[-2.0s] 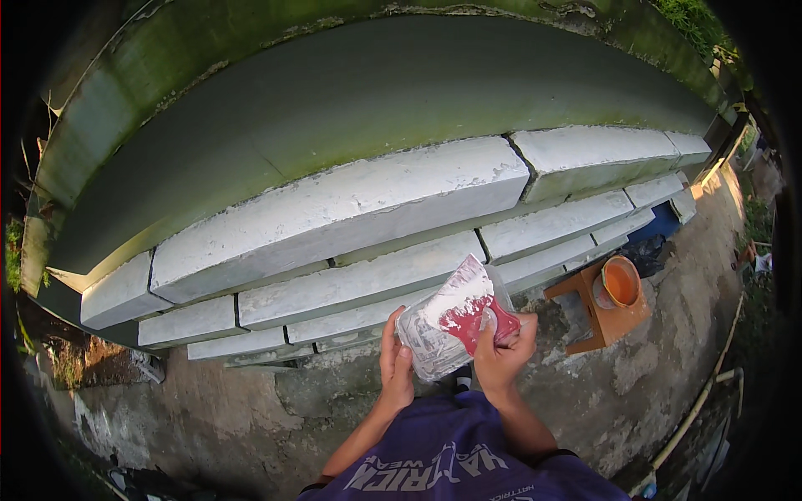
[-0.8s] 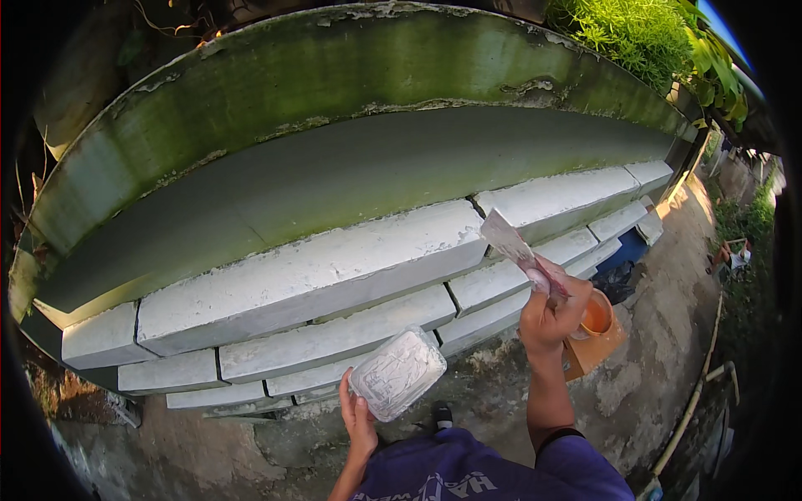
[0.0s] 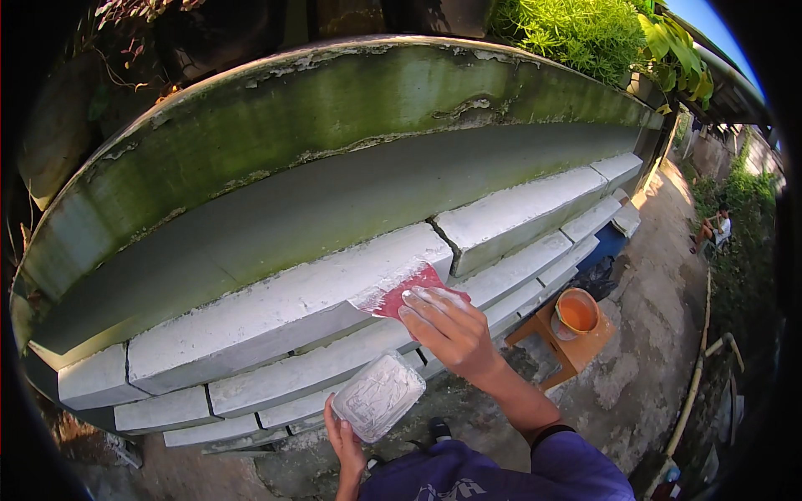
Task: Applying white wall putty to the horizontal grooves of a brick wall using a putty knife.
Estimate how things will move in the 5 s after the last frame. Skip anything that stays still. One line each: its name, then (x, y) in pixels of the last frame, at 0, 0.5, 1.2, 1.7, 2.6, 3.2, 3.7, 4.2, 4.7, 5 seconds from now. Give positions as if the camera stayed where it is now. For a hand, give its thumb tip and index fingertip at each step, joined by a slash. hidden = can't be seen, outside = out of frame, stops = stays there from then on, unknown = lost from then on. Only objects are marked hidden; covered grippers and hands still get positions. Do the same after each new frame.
red plastic putty scraper: (406, 293) (432, 270) (424, 278) (415, 278) (397, 303) (397, 299) (404, 306) (398, 313) (408, 290) (427, 273)
right hand: (415, 320)/(411, 309) (446, 299)/(442, 286) (440, 309)/(435, 296) (432, 309)/(426, 293) (418, 325)/(413, 313) (426, 323)/(416, 312) (433, 328)/(428, 318) (426, 332)/(422, 323) (419, 323)/(416, 314) (433, 309)/(431, 296)

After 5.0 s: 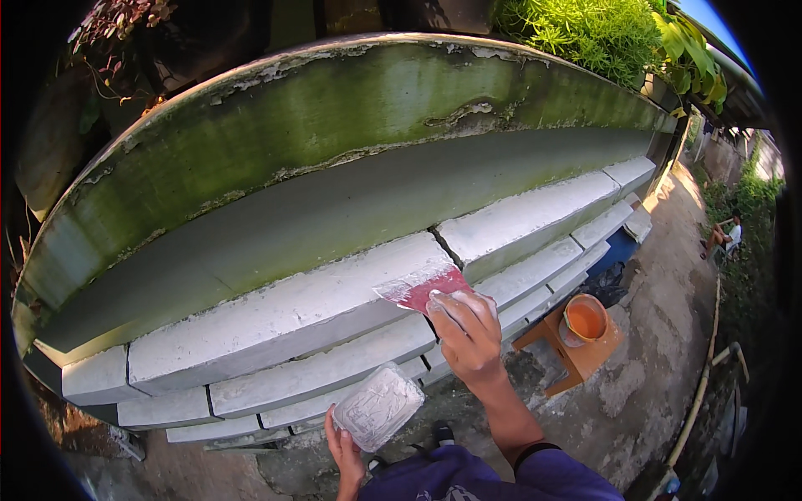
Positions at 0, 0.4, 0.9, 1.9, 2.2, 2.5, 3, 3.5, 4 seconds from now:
red plastic putty scraper: (425, 287) (427, 283) (392, 319) (421, 290) (437, 276) (494, 249) (490, 263) (499, 266) (461, 269)
right hand: (431, 323)/(428, 311) (432, 317)/(429, 303) (414, 349)/(407, 340) (426, 328)/(423, 317) (460, 307)/(461, 298) (521, 256)/(526, 239) (517, 263)/(523, 251) (530, 264)/(531, 252) (499, 293)/(493, 277)

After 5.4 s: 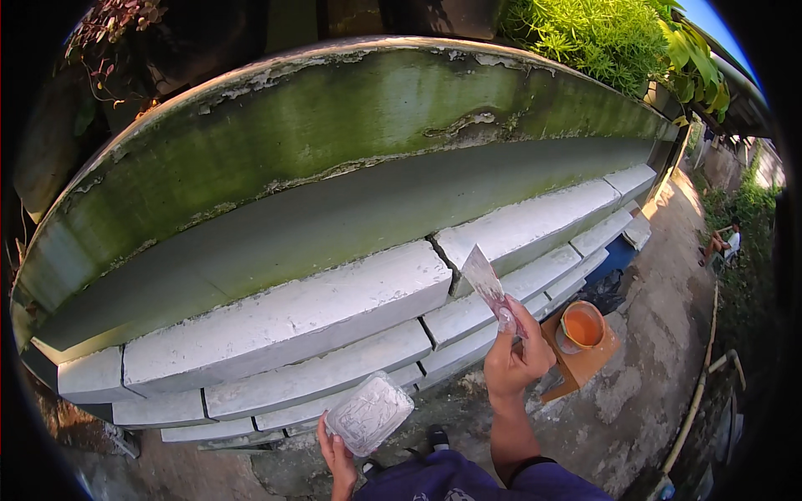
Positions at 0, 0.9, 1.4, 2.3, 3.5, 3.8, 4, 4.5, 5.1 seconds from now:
red plastic putty scraper: (486, 284) (429, 303) (493, 273) (489, 277) (433, 298) (426, 305) (415, 304) (327, 369) (339, 343)
clear plastic tub of white putty: (368, 413) (369, 418) (371, 418) (370, 418) (371, 415) (370, 417) (366, 419) (361, 425) (348, 448)
left hand: (334, 435)/(324, 415) (335, 441)/(324, 418) (336, 440)/(324, 418) (336, 441)/(323, 418) (336, 438)/(322, 415) (336, 438)/(325, 417) (333, 441)/(319, 419) (328, 446)/(314, 426) (319, 468)/(308, 448)
right hand: (505, 319)/(510, 300) (443, 334)/(435, 325) (497, 309)/(497, 295) (515, 279)/(522, 265) (455, 327)/(446, 315) (466, 332)/(453, 318) (457, 327)/(439, 315) (369, 388)/(351, 383) (374, 380)/(352, 371)

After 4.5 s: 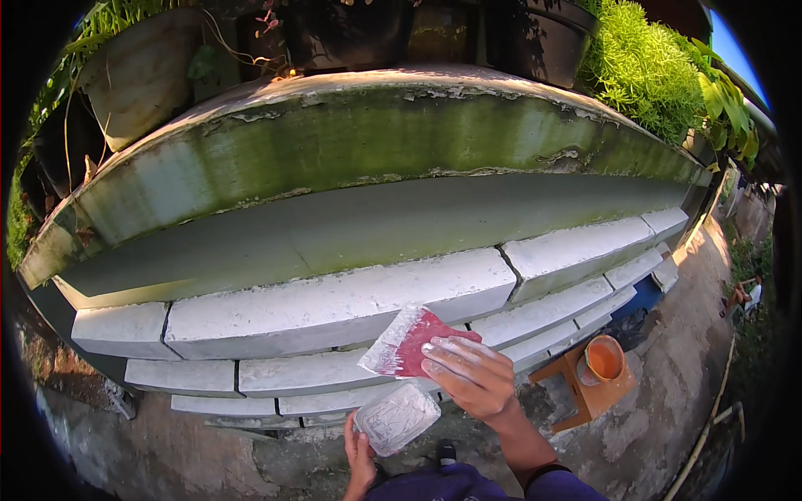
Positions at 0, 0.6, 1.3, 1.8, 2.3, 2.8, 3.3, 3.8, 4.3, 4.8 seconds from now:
red plastic putty scraper: (410, 344) (427, 321) (461, 446) outside outside outside outside outside outside outside
clear plastic tub of white putty: (397, 417) (380, 438) (401, 476) outside outside outside outside outside outside outside
left hand: (361, 433)/(349, 413) (346, 454)/(337, 434) (372, 491)/(361, 473) outside outside outside outside outside outside outside/(242, 492)
right hand: (443, 367)/(433, 357) (450, 359)/(436, 346) (483, 452)/(479, 446) (505, 495)/(497, 492) outside outside outside outside outside outside

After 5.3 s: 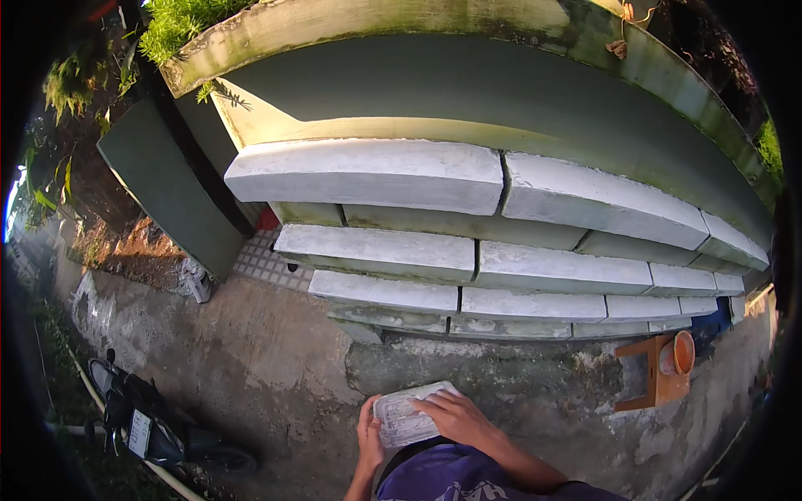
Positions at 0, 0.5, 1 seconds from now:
red plastic putty scraper: (410, 415) (407, 358) (399, 331)
clear plastic tub of white putty: (416, 415) (402, 350) (399, 333)
left hand: (380, 419)/(384, 399) (367, 362)/(360, 343) (369, 336)/(370, 317)
right hand: (432, 415)/(413, 398) (431, 364)/(410, 354) (426, 340)/(411, 329)

